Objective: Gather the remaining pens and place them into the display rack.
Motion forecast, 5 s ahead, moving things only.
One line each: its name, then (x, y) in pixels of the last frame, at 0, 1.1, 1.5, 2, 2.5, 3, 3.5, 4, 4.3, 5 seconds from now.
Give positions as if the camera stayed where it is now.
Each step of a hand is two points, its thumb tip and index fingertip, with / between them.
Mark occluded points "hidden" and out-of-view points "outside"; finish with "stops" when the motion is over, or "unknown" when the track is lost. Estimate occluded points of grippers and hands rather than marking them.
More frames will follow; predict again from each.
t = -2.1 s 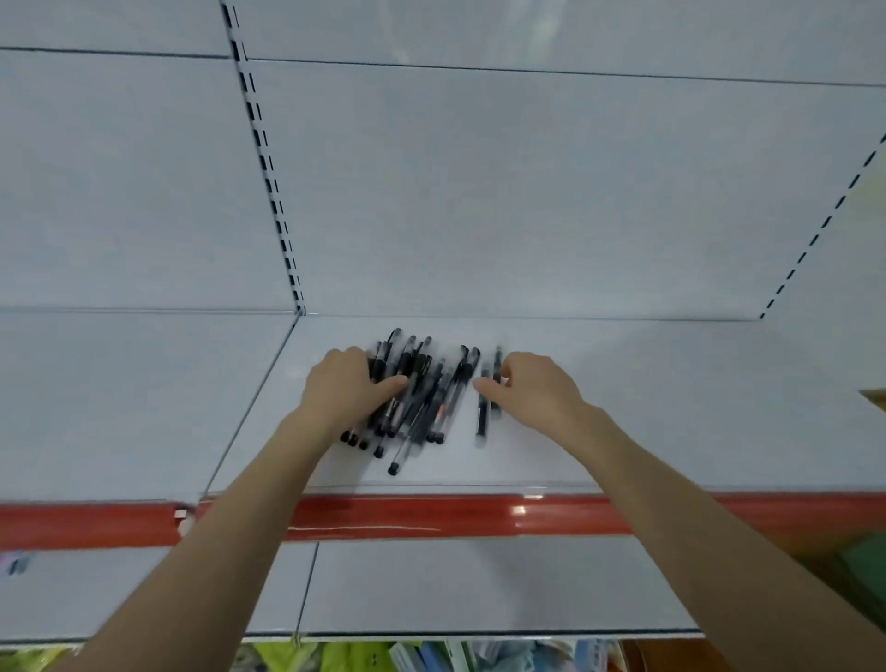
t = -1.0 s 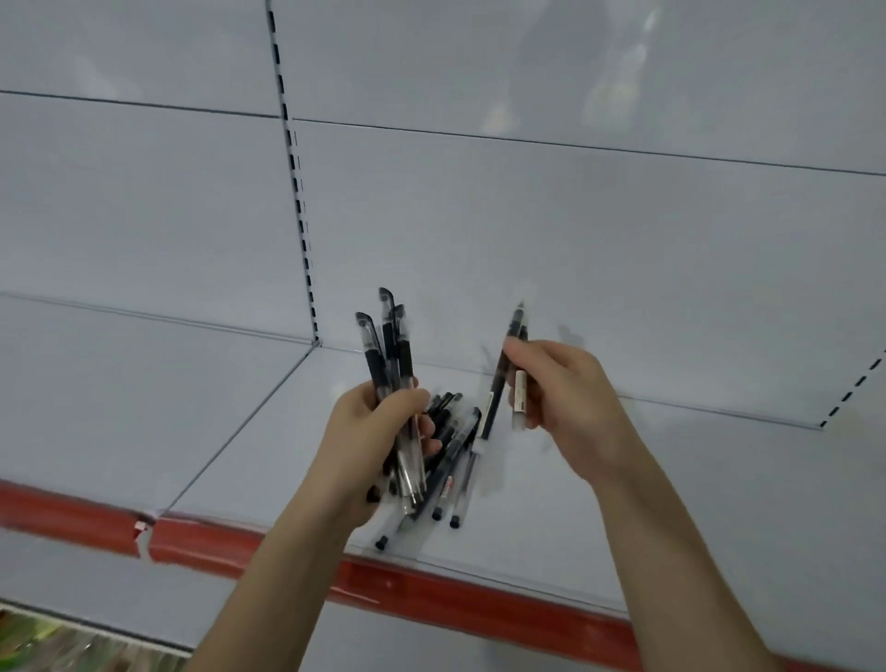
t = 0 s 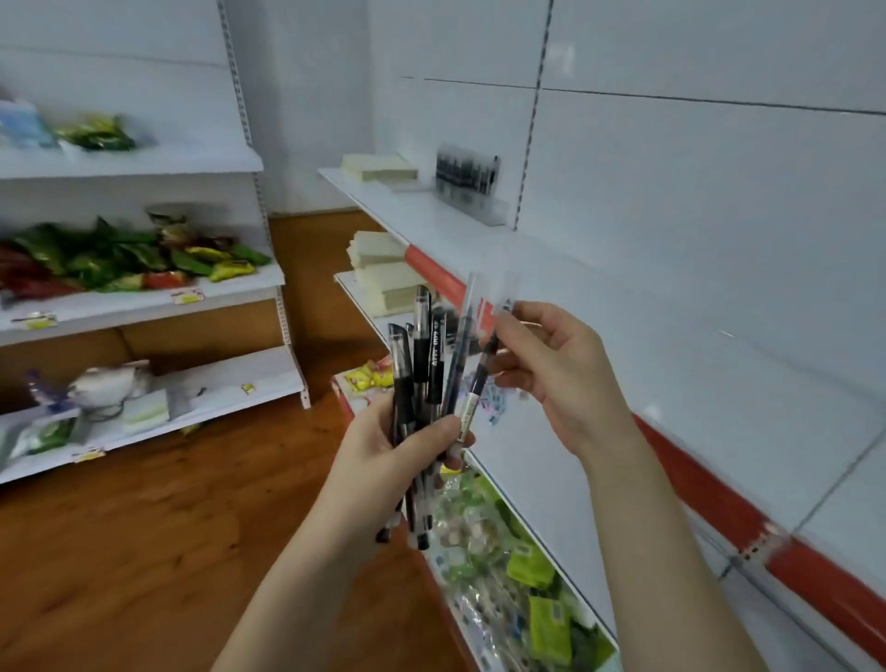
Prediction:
bunch of black pens: (418, 413) (287, 218) (329, 186) (374, 178) (395, 173) (414, 169) (411, 170) (410, 170) (412, 169) (419, 178)
clear-capped pen: (485, 363) (403, 187) (441, 165) (465, 159) (465, 179) hidden hidden hidden hidden hidden
clear-capped pen: (461, 353) (303, 196) (346, 170) (391, 163) (412, 158) (431, 157) (463, 156) (467, 175) hidden hidden
black gel pen: hidden hidden hidden hidden hidden hidden hidden (398, 143) (398, 140) (448, 131)
left hand: (463, 418)/(461, 408) (303, 215)/(302, 214) (340, 184)/(341, 185) (381, 178)/(381, 178) (402, 174)/(403, 173) (420, 169)/(422, 168) (418, 169)/(418, 169) (415, 167)/(419, 168) (416, 166)/(421, 167) (424, 175)/(427, 177)
right hand: (493, 317)/(492, 313) (404, 174)/(408, 174) (444, 151)/(449, 151) (472, 145)/(476, 144) (469, 165)/(471, 167) (438, 143)/(441, 147) (469, 143)/(470, 143) (470, 165)/(471, 173) (442, 149)/(441, 155) (497, 136)/(499, 137)

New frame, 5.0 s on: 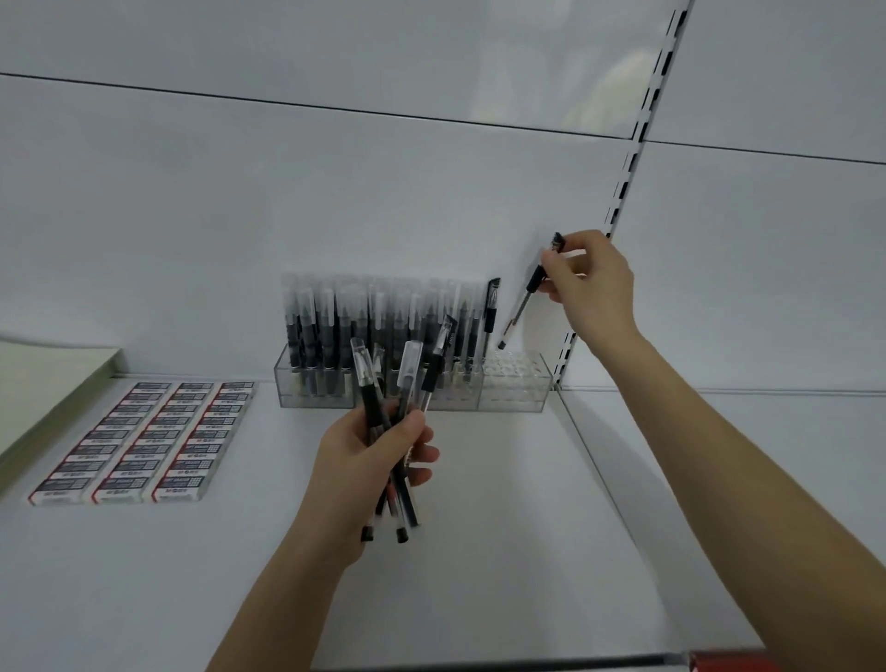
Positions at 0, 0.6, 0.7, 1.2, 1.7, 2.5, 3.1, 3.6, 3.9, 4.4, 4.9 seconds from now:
bunch of black pens: (393, 430) (399, 432) (399, 431) (398, 430) (381, 442) (348, 456) (361, 456) (396, 438) (378, 443) (377, 449) (414, 439)
black gel pen: (532, 288) (507, 330) stops
black gel pen: (426, 388) (440, 391) (440, 388) (550, 287) (520, 332) stops
clear-capped pen: hidden hidden hidden (427, 391) (412, 396) (482, 309) (472, 337) hidden hidden hidden hidden
clear-capped pen: hidden hidden hidden (400, 397) (387, 410) (367, 429) (395, 420) (456, 392) (490, 313) (481, 333) hidden
black gel pen: hidden hidden hidden hidden hidden hidden hidden hidden (386, 415) (407, 419) (445, 414)
black gel pen: hidden hidden hidden hidden hidden hidden hidden hidden (369, 436) (357, 443) (396, 427)
left hand: (417, 416)/(424, 414) (422, 413)/(430, 411) (421, 409)/(429, 406) (432, 403)/(438, 403) (407, 419)/(417, 417) (375, 420)/(393, 425) (391, 429)/(399, 416) (425, 409)/(440, 403) (396, 410)/(418, 410) (407, 428)/(415, 422) (446, 416)/(452, 414)
right hand: (548, 249)/(554, 249) (508, 301)/(513, 295) (515, 300)/(527, 289) (580, 248)/(586, 251) (519, 299)/(524, 298) (508, 252)/(496, 266) (470, 306)/(477, 333) (480, 324)/(472, 320) (522, 255)/(517, 247) (489, 286)/(485, 282) (490, 359)/(484, 359)

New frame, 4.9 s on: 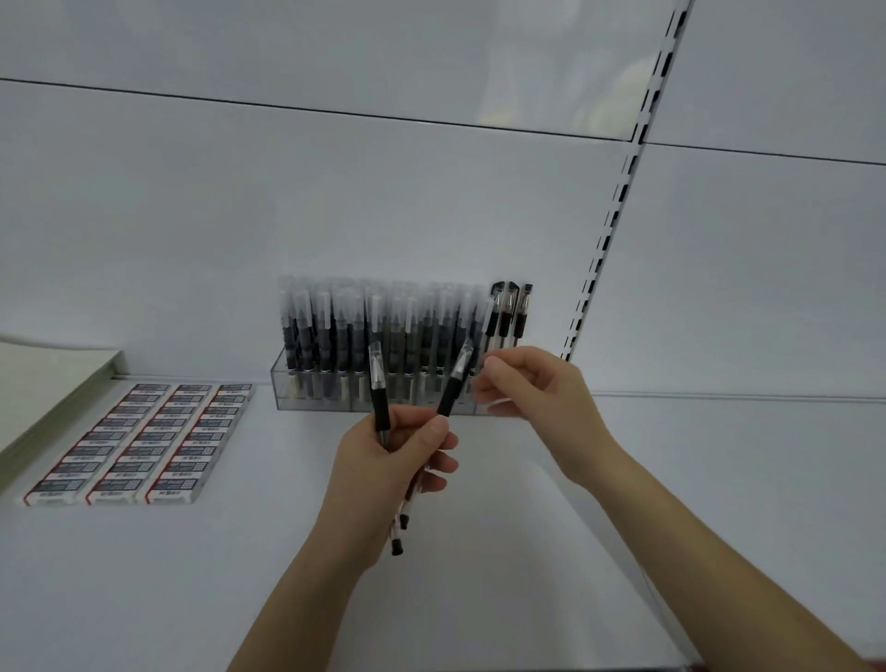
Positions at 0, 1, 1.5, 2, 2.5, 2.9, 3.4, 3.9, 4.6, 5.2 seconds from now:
black gel pen: (439, 418) (541, 324) (541, 333) (541, 333) (541, 333) (541, 333) (541, 333) hidden hidden hidden
black gel pen: (385, 432) (412, 426) (492, 411) (532, 306) (505, 313) (496, 335) (508, 337) hidden hidden hidden
left hand: (440, 421)/(445, 419) (417, 404)/(435, 420) (493, 412)/(503, 404) (445, 491)/(432, 458) (444, 489)/(432, 453) (445, 488)/(433, 456) (635, 577)/(597, 558) outside outside outside
right hand: (485, 363)/(479, 363) (548, 293)/(550, 293) (505, 371)/(500, 364) (550, 271)/(546, 265) (520, 266)/(511, 274) (505, 325)/(510, 312) (825, 512)/(838, 491) outside outside outside

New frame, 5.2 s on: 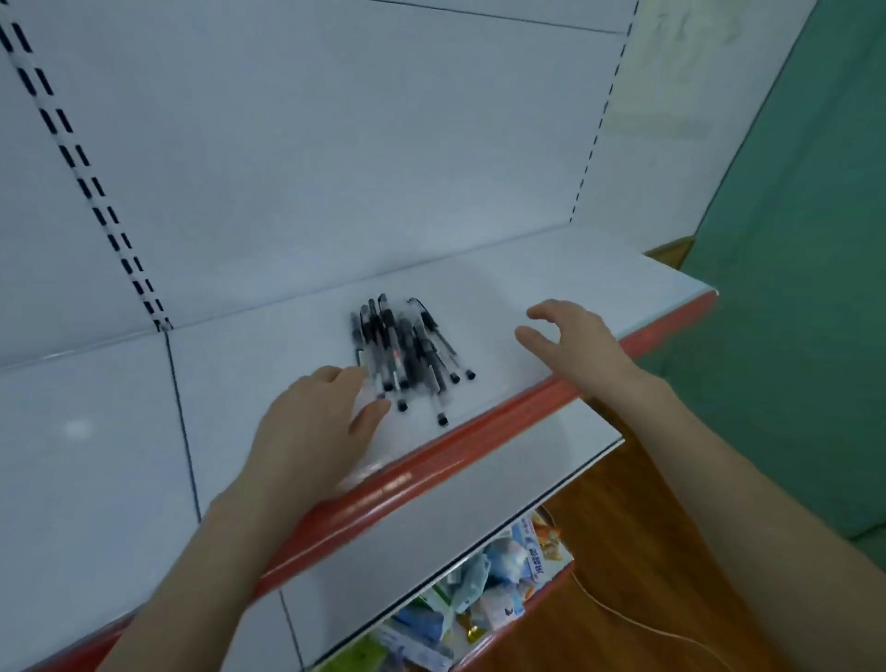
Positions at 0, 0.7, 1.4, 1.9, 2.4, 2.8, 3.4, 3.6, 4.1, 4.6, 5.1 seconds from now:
bunch of black pens: (385, 346) (384, 344) (384, 322) (428, 269) (290, 353) hidden hidden hidden hidden hidden hidden
black gel pen: hidden hidden (473, 307) (476, 239) (337, 272) outside hidden hidden hidden hidden hidden
left hand: (387, 388)/(367, 359) (390, 339)/(377, 335) (390, 324)/(383, 326) (453, 259)/(459, 266) (339, 335)/(328, 332) unknown
right hand: (516, 327)/(523, 309) (422, 332)/(451, 316) (448, 305)/(481, 300) (461, 208)/(451, 226) (324, 250)/(308, 234) unknown

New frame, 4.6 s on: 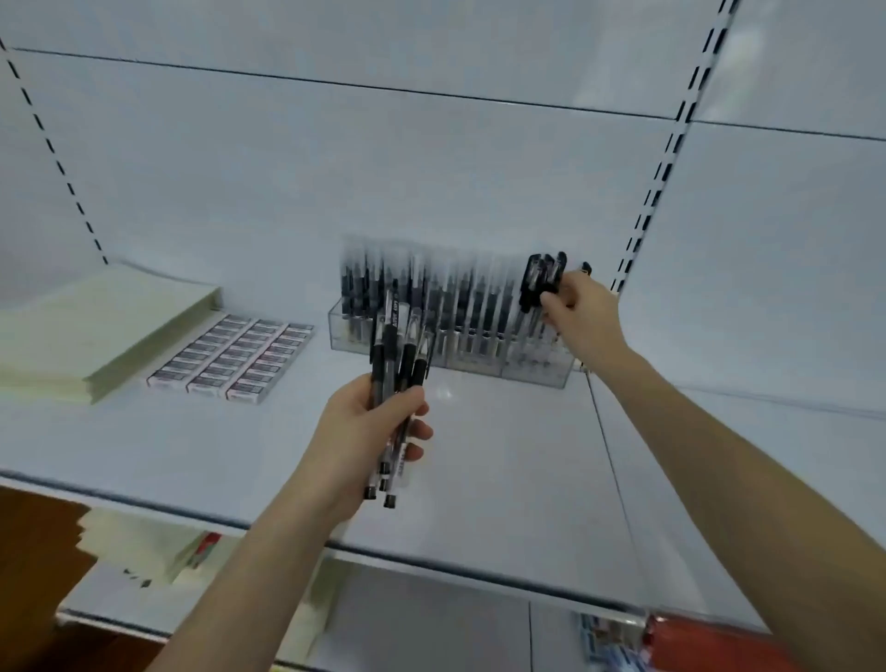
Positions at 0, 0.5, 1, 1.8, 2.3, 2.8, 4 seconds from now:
bunch of black pens: (396, 402) (411, 368) (456, 365) (444, 366) (478, 368) (445, 367) (391, 390)
black gel pen: hidden (447, 354) (558, 327) (551, 310) hidden hidden hidden
black gel pen: hidden hidden (481, 355) (476, 354) (532, 354) (587, 286) hidden
clear-capped pen: hidden hidden (470, 341) (457, 342) (504, 343) (466, 343) (502, 301)
left hand: (422, 389)/(424, 394) (436, 363)/(444, 359) (483, 366)/(490, 365) (467, 370)/(475, 364) (510, 370)/(517, 365) (463, 363)/(479, 363) (415, 373)/(431, 376)
right hand: (546, 292)/(550, 295) (554, 305)/(556, 297) (585, 289)/(586, 285) (561, 290)/(561, 302) (547, 315)/(547, 318) (607, 252)/(598, 265) (544, 245)/(540, 251)

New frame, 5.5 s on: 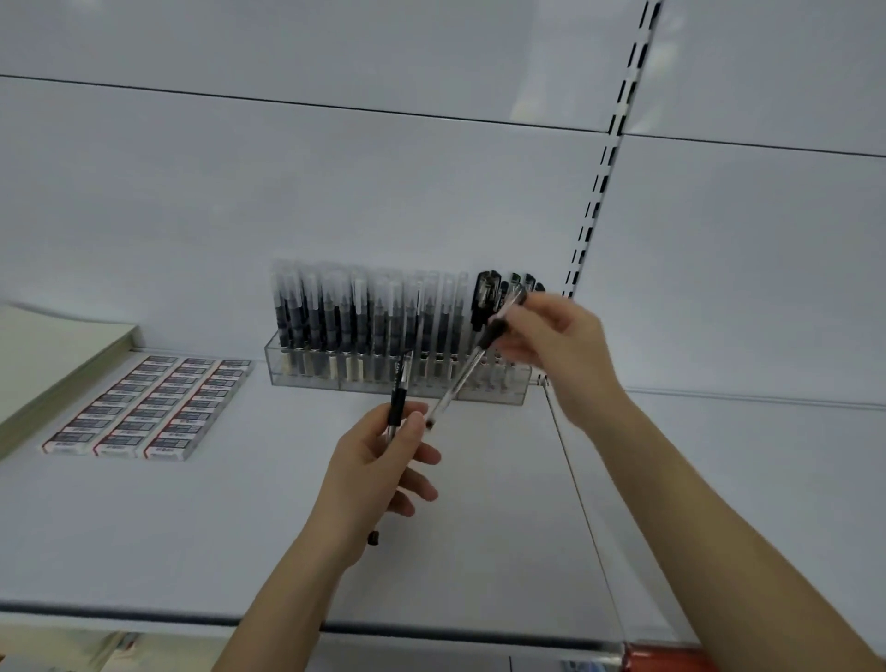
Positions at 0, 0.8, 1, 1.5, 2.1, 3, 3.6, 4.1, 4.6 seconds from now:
black gel pen: (473, 358) (486, 299) (483, 312) hidden hidden hidden hidden hidden hidden
black gel pen: (392, 432) (387, 419) (389, 417) (433, 400) (520, 303) hidden hidden hidden hidden
left hand: (419, 413)/(431, 408) (392, 406)/(412, 392) (395, 409)/(411, 393) (431, 418)/(449, 406) (444, 479)/(425, 454) (447, 484)/(429, 455) outside outside outside
right hand: (506, 311)/(501, 306) (496, 261)/(490, 272) (493, 274)/(491, 288) (470, 343)/(465, 338) (534, 256)/(534, 241) (588, 401)/(595, 378) outside outside outside

